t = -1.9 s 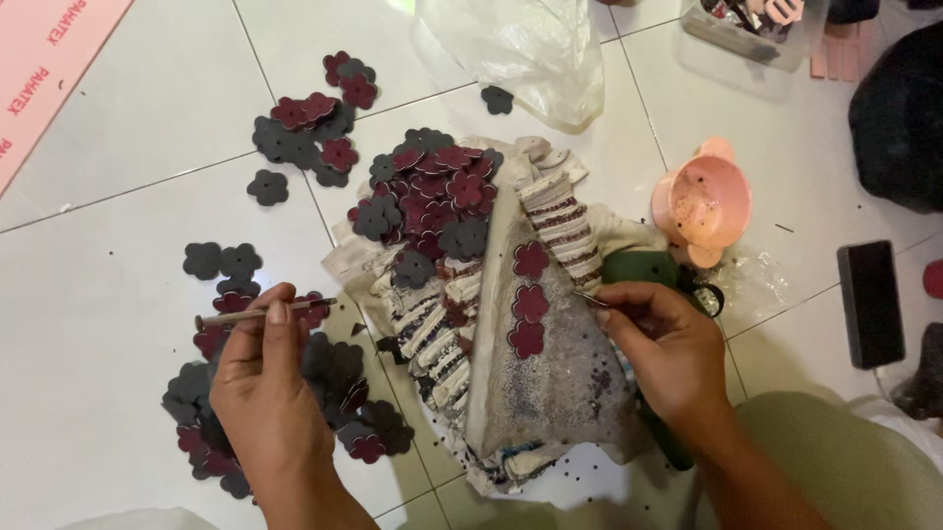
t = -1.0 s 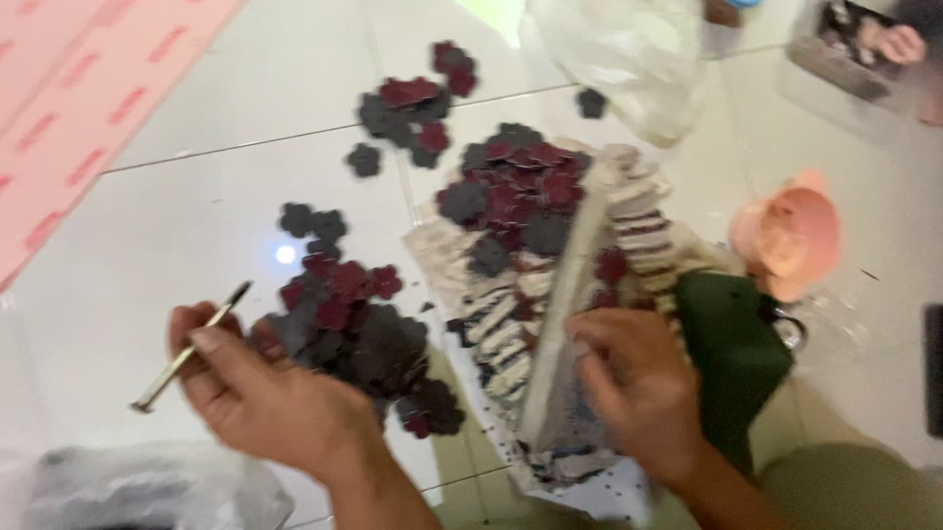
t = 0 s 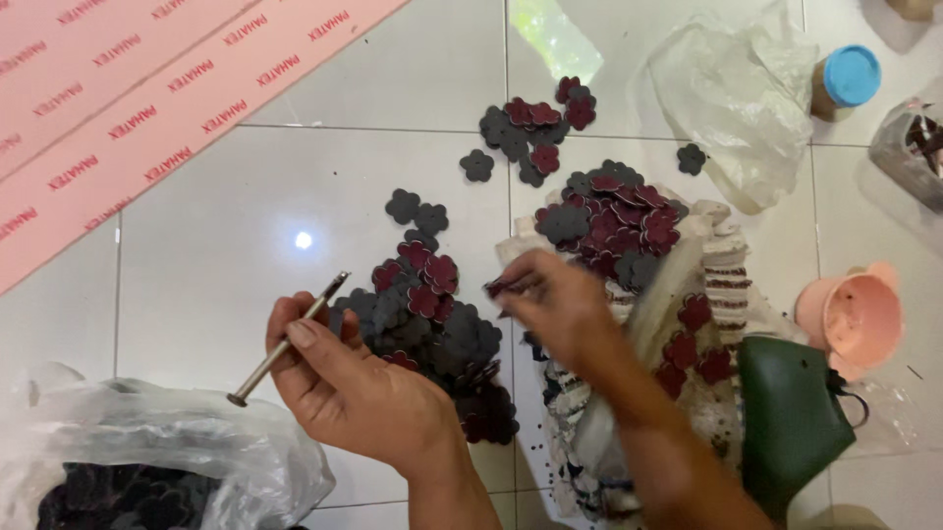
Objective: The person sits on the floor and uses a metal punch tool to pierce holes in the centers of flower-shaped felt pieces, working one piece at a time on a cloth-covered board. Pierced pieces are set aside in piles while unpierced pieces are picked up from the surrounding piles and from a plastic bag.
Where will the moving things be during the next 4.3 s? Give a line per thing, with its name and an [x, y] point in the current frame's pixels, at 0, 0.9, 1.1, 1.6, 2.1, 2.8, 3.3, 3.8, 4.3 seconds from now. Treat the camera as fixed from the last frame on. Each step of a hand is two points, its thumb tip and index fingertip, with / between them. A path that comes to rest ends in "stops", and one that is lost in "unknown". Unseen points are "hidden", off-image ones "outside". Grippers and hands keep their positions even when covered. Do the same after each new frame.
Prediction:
metal punch rod: [289, 340] [302, 295] [333, 272] [383, 264] [381, 264] [389, 260] stops
maroon flower piece: [694, 311] [694, 311] [694, 311] [694, 311] [729, 285] [715, 291] stops
maroon flower piece: [679, 349] [679, 349] [679, 349] [679, 349] [679, 349] [684, 335] [709, 317] [686, 328] [691, 325]
maroon flower piece: [504, 287] [479, 277] [568, 410] [617, 437] stops
left hand: [292, 331]/[289, 302] [310, 283]/[306, 260] [344, 266]/[341, 244] [389, 254]/[392, 235] [392, 258]/[390, 241] [395, 253]/[398, 234] [396, 251]/[399, 232] [397, 251]/[400, 233] [404, 243]/[401, 226]
right hand: [503, 301]/[508, 285] [468, 301]/[484, 272] [562, 427]/[566, 399] [716, 320]/[732, 288] [739, 301]/[742, 293] [698, 364]/[708, 337] [721, 348]/[731, 335] [694, 364]/[704, 343] [677, 376]/[692, 357]

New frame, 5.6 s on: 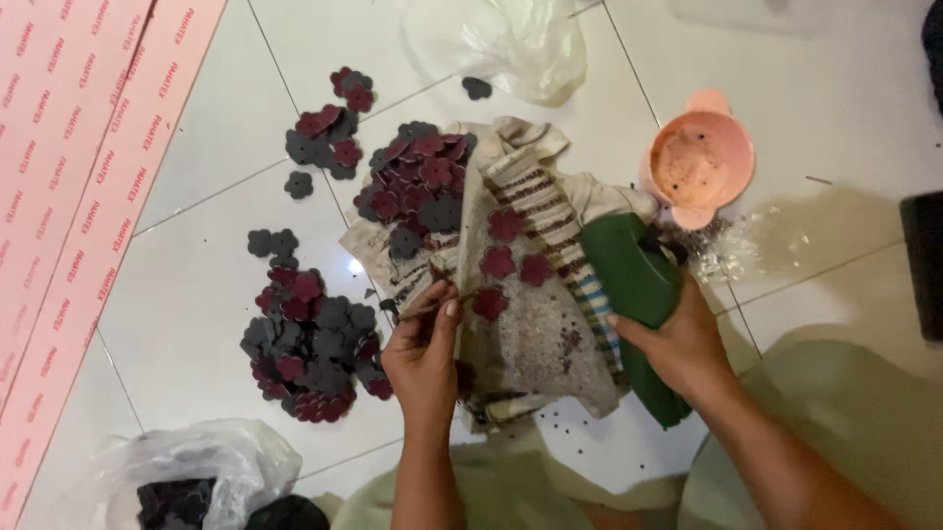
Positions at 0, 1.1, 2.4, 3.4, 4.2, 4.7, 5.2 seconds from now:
metal punch rod: [432, 305] [459, 331] hidden hidden [480, 291] [439, 267] [464, 263]
green plastic shoe last: [638, 294] [644, 300] [459, 372] [518, 335] [503, 366] [560, 340] [628, 304]
left hand: [449, 306]/[446, 291] [478, 314]/[471, 307] [490, 308]/[489, 306] [507, 300]/[503, 285] [490, 297]/[486, 275] [445, 266]/[447, 248] [477, 261]/[476, 246]
right hand: [615, 322]/[661, 268] [619, 320]/[657, 268] [563, 399]/[581, 305] [598, 387]/[639, 300] [588, 399]/[606, 308] [605, 383]/[637, 308] [642, 349]/[680, 279]

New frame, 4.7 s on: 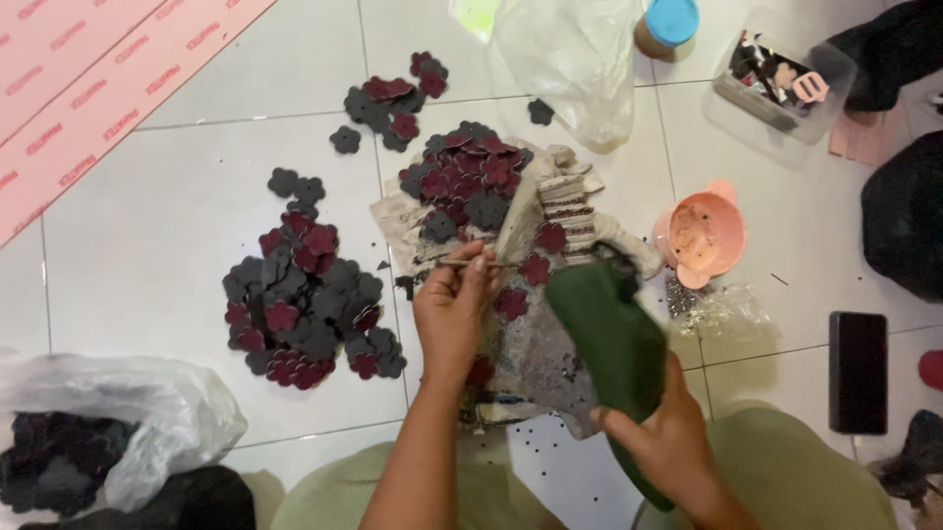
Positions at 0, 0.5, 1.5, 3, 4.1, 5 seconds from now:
metal punch rod: [471, 264] [497, 266] [552, 260] [529, 266] [487, 271] [535, 278]
green plastic shoe last: [614, 346] [674, 331] [856, 416] [596, 314] [647, 301] [648, 300]
left hand: [480, 263]/[482, 248] [510, 268]/[511, 254] [533, 284]/[549, 255] [537, 272]/[534, 259] [507, 272]/[507, 262] [530, 283]/[536, 263]
right hand: [602, 409]/[640, 348] [644, 384]/[685, 330] [649, 382]/[764, 286] [603, 381]/[638, 298] [631, 355]/[674, 304] [634, 358]/[681, 291]

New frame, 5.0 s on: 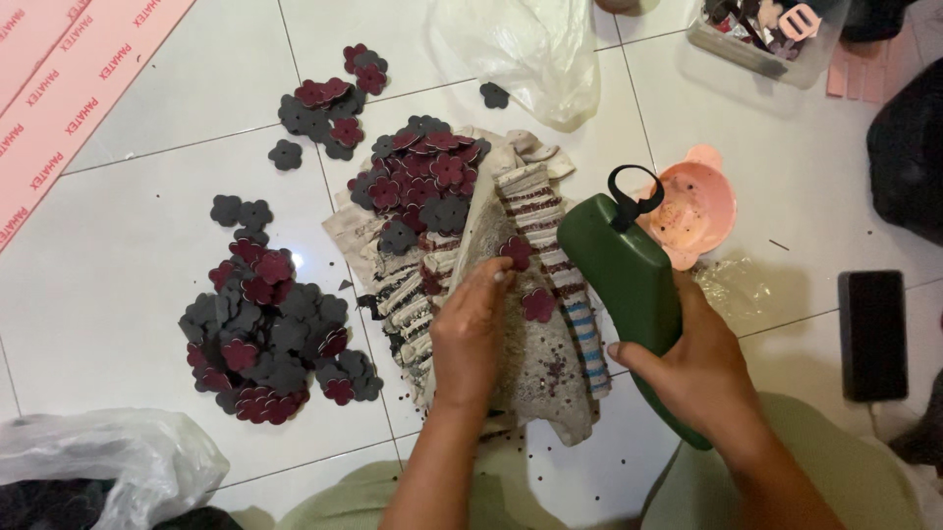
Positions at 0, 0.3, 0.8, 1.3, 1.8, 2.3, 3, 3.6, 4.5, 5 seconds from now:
metal punch rod: [500, 277] [515, 271] [517, 267] [482, 268] [334, 273] [334, 259] [326, 257] [318, 258] [418, 259] [437, 269]
green plastic shoe last: [626, 287] [859, 462] [813, 336] [581, 311] [616, 293] [597, 272] [567, 274] stops
maroon flower piece: [516, 250] [516, 250] [516, 250] [516, 250] [516, 250] [516, 250] [516, 250] [516, 250] [507, 278] [480, 282]
maroon flower piece: [479, 332] [479, 332] [479, 332] [479, 332] [479, 332] [479, 332] [479, 332] [476, 338] [414, 205] [414, 205]
left hand: [496, 283]/[498, 261] [493, 292]/[505, 256] [496, 292]/[504, 260] [494, 271]/[490, 259] [328, 262]/[346, 249] [327, 253]/[342, 241] [322, 250]/[335, 237] [313, 251]/[323, 237] [420, 262]/[430, 246] [456, 277]/[458, 284]
right hand: [618, 351]/[664, 270] [691, 405]/[773, 304] [615, 418]/[646, 327] [592, 388]/[630, 302] [601, 359]/[651, 285] [575, 325]/[609, 336] [489, 342]/[495, 321] [482, 347]/[487, 318] [510, 284]/[517, 270] [606, 345]/[621, 308]

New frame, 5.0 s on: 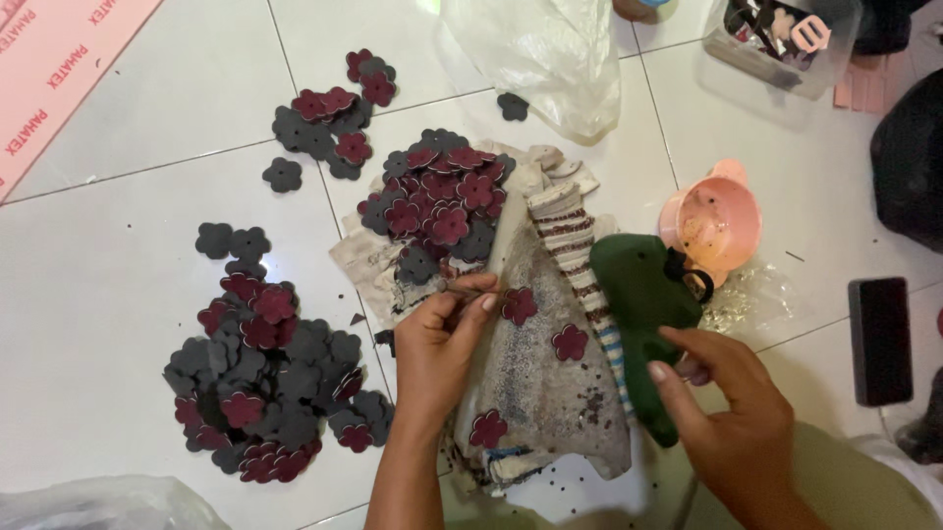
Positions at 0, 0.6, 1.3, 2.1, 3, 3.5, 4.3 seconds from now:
metal punch rod: [466, 291] [472, 299] [532, 308] hidden hidden [515, 298] [421, 274]
green plastic shoe last: [645, 309] [645, 309] [645, 311] [580, 350] [642, 383] [588, 358] [645, 318]
left hand: [489, 300]/[490, 307] [493, 306]/[487, 312] [513, 327]/[529, 298] [519, 317]/[517, 318] [513, 312]/[525, 292] [512, 297]/[511, 282] [431, 276]/[415, 245]
right hand: [660, 369]/[676, 330] [683, 355]/[698, 319] [617, 378]/[645, 327] [607, 434]/[654, 322] [592, 422]/[653, 308] [613, 428]/[650, 332] [635, 390]/[699, 387]

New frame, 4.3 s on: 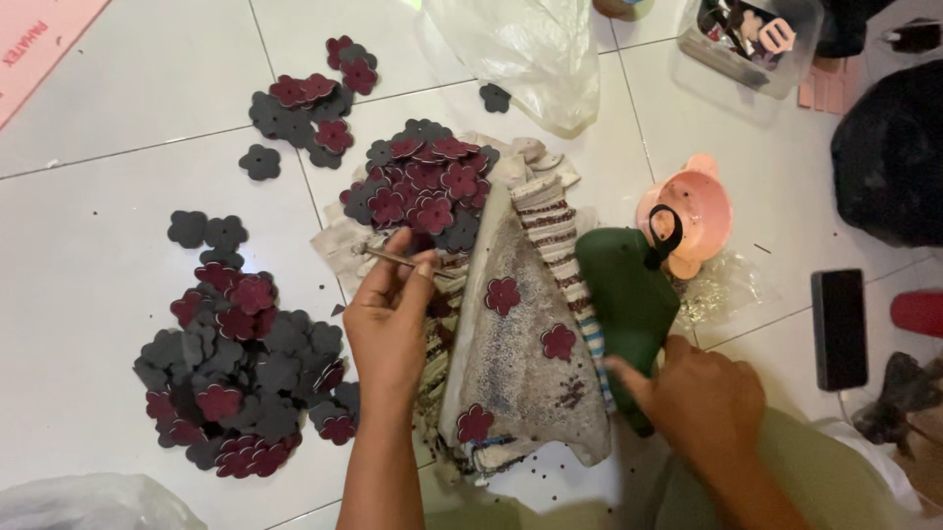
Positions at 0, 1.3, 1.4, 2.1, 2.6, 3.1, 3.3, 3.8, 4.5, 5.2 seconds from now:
metal punch rod: [408, 262] [360, 259] [372, 259] [465, 283] [468, 284] [518, 293] [525, 293] [524, 286] [529, 274] [530, 275]
green plastic shoe last: [629, 305] [626, 286] [626, 286] [626, 286] [626, 286] [626, 286] [622, 296] [784, 302] [747, 310] [793, 418]
maroon flower piece: [557, 343] [558, 348] [573, 347] [506, 290] [506, 290] hidden hidden hidden hidden hidden
left hand: [419, 264]/[403, 233] [355, 256]/[353, 231] [368, 257]/[362, 233] [481, 295]/[481, 282] [487, 291]/[482, 288] [501, 302]/[510, 279] [498, 308]/[513, 276] [498, 305]/[512, 271] [503, 298]/[517, 270] [507, 298]/[516, 282]
right hand: [618, 377]/[679, 374] [563, 358]/[563, 334] [564, 356]/[570, 335] [535, 307]/[543, 278] [529, 305]/[538, 281] [623, 345]/[695, 312] [587, 353]/[632, 328] [666, 379]/[734, 300] [645, 383]/[730, 282] [599, 392]/[651, 300]

